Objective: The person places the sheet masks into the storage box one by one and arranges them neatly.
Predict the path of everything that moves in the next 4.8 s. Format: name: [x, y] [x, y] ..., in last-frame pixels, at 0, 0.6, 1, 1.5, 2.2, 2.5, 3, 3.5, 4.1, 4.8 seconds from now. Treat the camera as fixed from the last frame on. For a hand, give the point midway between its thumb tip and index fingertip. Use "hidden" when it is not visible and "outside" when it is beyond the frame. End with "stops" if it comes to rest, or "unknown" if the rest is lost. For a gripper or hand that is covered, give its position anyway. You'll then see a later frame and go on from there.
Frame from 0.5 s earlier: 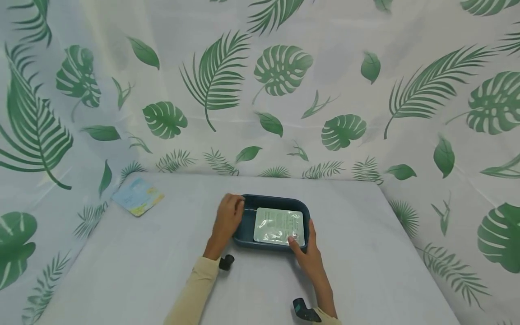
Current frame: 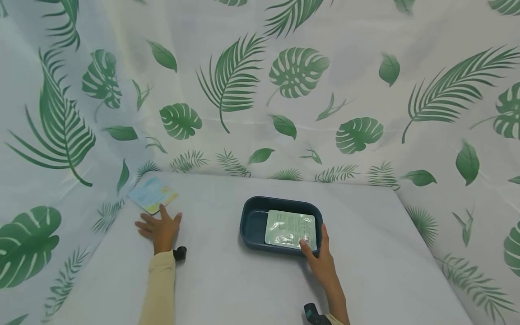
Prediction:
blue and yellow sheet mask packet: [153, 195] [155, 193] [158, 197] [139, 206] [144, 204] [177, 194] [247, 204] [278, 225] [282, 230] [291, 231]
left hand: [179, 209] [175, 212] [162, 213] [139, 213] [150, 207] [179, 199] [245, 202] [277, 214] [276, 217] [283, 221]

